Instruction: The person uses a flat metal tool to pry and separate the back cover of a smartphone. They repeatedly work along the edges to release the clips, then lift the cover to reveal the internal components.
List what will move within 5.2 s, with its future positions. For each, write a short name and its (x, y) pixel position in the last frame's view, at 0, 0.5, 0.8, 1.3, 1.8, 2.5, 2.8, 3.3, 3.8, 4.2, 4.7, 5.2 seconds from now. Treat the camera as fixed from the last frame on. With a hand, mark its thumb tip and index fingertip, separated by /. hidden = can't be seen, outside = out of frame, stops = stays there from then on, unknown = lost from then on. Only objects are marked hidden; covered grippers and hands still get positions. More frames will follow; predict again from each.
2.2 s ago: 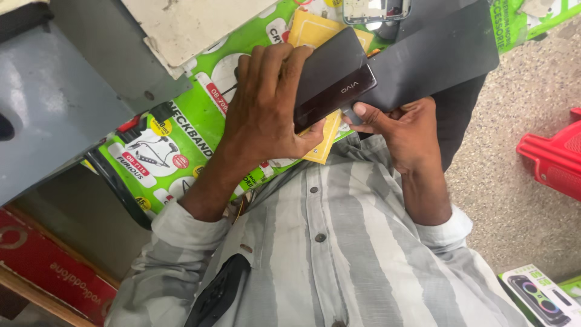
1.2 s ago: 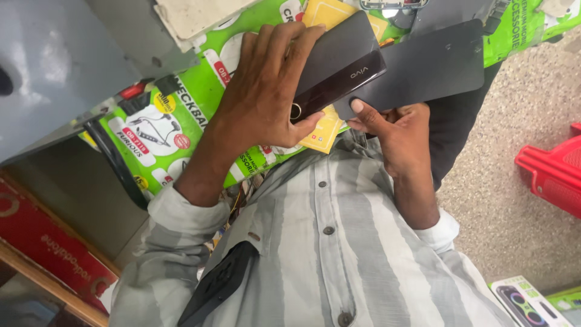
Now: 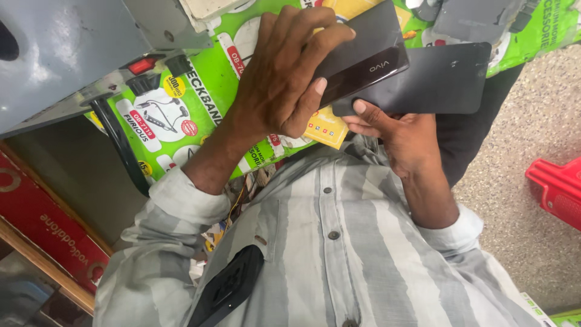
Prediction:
dark Vivo smartphone: (349, 56) (355, 57) (349, 67) (350, 57) (364, 41) (366, 36) (367, 31) (365, 31) (361, 35) (368, 35) (366, 35) (348, 36)
thin dark flat prying sheet: (413, 80) (408, 87) (406, 95) (435, 99) (414, 83) (448, 80) (452, 85) (441, 90) (429, 91) (439, 95) (419, 124) (466, 64)
left hand: (324, 90)/(338, 34) (321, 80)/(339, 30) (317, 62)/(348, 27) (318, 55)/(337, 17) (328, 62)/(341, 12) (305, 118)/(333, 19) (305, 116)/(332, 13) (325, 115)/outside (320, 117)/outside (311, 120)/(323, 10) (309, 122)/(319, 16) (298, 135)/(286, 76)
right hand: (362, 103)/(366, 88) (347, 108)/(349, 98) (350, 110)/(353, 100) (387, 113)/(394, 98) (366, 107)/(377, 92) (374, 96)/(385, 86) (368, 95)/(374, 93) (368, 99)/(374, 96) (373, 92)/(373, 87) (377, 90)/(375, 91) (367, 103)/(355, 107) (380, 77)/(396, 70)

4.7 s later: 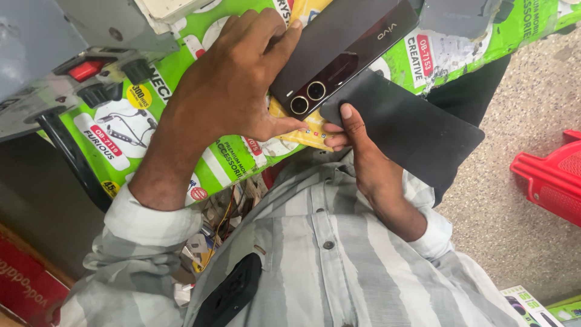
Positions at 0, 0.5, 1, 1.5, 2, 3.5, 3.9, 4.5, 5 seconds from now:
dark Vivo smartphone: (343, 47) (326, 48) (327, 52) stops
thin dark flat prying sheet: (399, 129) (440, 73) (437, 69) (439, 99) (429, 124) (431, 88) (420, 102) (433, 126) (445, 88)
left hand: (293, 132)/(297, 30) (282, 146)/(267, 89) (321, 141)/(351, 45) (321, 140)/(347, 29) (319, 140)/(345, 28) (324, 148)/(357, 42) (325, 149)/(353, 40) (325, 141)/(356, 33) (332, 140)/(354, 31)
right hand: (349, 111)/(338, 115) (359, 87)/(374, 79) (359, 76)/(365, 79) (358, 89)/(358, 98) (354, 110)/(355, 123) (348, 114)/(359, 104) (347, 117)/(358, 104) (363, 136)/(374, 124) (357, 105)/(388, 84)

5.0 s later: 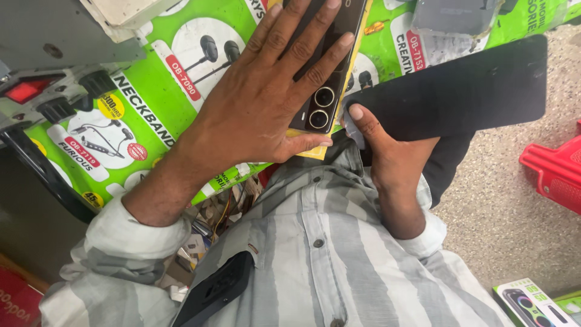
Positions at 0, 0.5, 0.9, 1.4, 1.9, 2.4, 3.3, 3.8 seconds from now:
dark Vivo smartphone: (324, 59) (325, 58) (325, 58) (321, 56) (326, 55) (310, 76) (309, 68) (306, 68)
thin dark flat prying sheet: (448, 93) (450, 88) (452, 82) (455, 67) (447, 78) (445, 80) (432, 95) (433, 73)
left hand: (328, 148)/(350, 35) (326, 147)/(346, 32) (328, 146)/(352, 36) (325, 151)/(352, 36) (328, 144)/(360, 66) (317, 157)/(343, 99) (325, 149)/(338, 86) (321, 148)/(333, 86)
right hand: (355, 110)/(388, 87) (357, 110)/(392, 83) (354, 107)/(390, 78) (349, 101)/(365, 89) (351, 112)/(368, 92) (350, 125)/(364, 107) (347, 123)/(357, 109) (348, 113)/(358, 104)

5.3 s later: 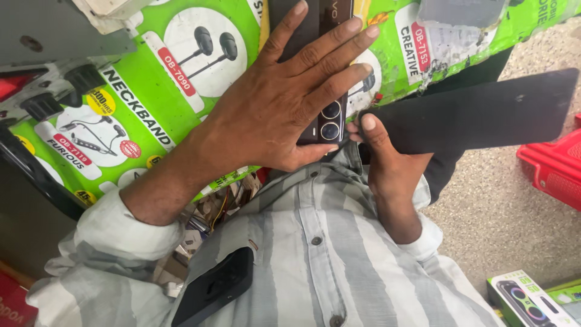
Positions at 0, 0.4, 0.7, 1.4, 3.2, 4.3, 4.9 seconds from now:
dark Vivo smartphone: (313, 67) (311, 69) (311, 68) (310, 66) (305, 56) (310, 55) (310, 55)
thin dark flat prying sheet: (468, 115) (452, 87) (456, 88) (458, 61) (453, 41) stops
yellow spray can: hidden hidden hidden hidden hidden (411, 187) (443, 184)
left hand: (334, 150)/(364, 65) (331, 157)/(373, 57) (332, 156)/(372, 57) (335, 156)/(374, 54) (347, 139)/(355, 43) (298, 206)/(329, 131) (296, 234)/(349, 167)
right hand: (369, 117)/(380, 106) (359, 109)/(381, 94) (360, 108)/(384, 92) (355, 99)/(370, 87) outside (392, 179)/(432, 121) (427, 176)/(489, 113)

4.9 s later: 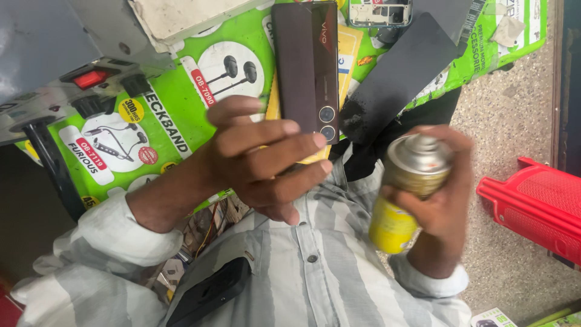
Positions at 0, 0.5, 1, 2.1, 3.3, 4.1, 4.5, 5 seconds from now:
dark Vivo smartphone: (307, 73) (307, 73) (300, 92) (313, 96) (312, 99) (305, 100) (302, 105) (309, 105)
thin dark flat prying sheet: (398, 78) (398, 78) (398, 78) (420, 91) (422, 99) (414, 97) (421, 98) (423, 108)
left hand: (286, 223)/(327, 168) (321, 202)/(291, 177) (319, 169)/(337, 96) (330, 169)/(340, 77) (326, 167)/(345, 81) (327, 168)/(350, 88) (328, 173)/(349, 98) (329, 170)/(347, 96)
right hand: (393, 187)/(434, 135) (424, 8)/outside unknown

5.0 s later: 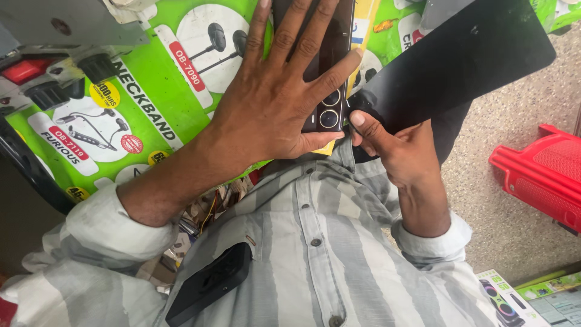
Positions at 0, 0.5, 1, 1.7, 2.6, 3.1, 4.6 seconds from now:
dark Vivo smartphone: (311, 56) (311, 56) (306, 59) (309, 56) (304, 53) (307, 50) (293, 56)
thin dark flat prying sheet: (452, 65) (457, 71) (444, 65) (442, 63) (435, 70) (441, 69) (455, 46)
left hand: (334, 140)/(359, 52) (333, 138)/(354, 48) (333, 138)/(351, 51) (332, 135)/(349, 52) (332, 133)/(350, 42) (332, 137)/(357, 40) (303, 151)/(343, 61)
right hand: (353, 114)/(361, 114) (356, 119)/(363, 118) (348, 115)/(357, 110) (347, 115)/(357, 114) (342, 121)/(351, 117) (345, 121)/(355, 120) (371, 102)/(373, 106)

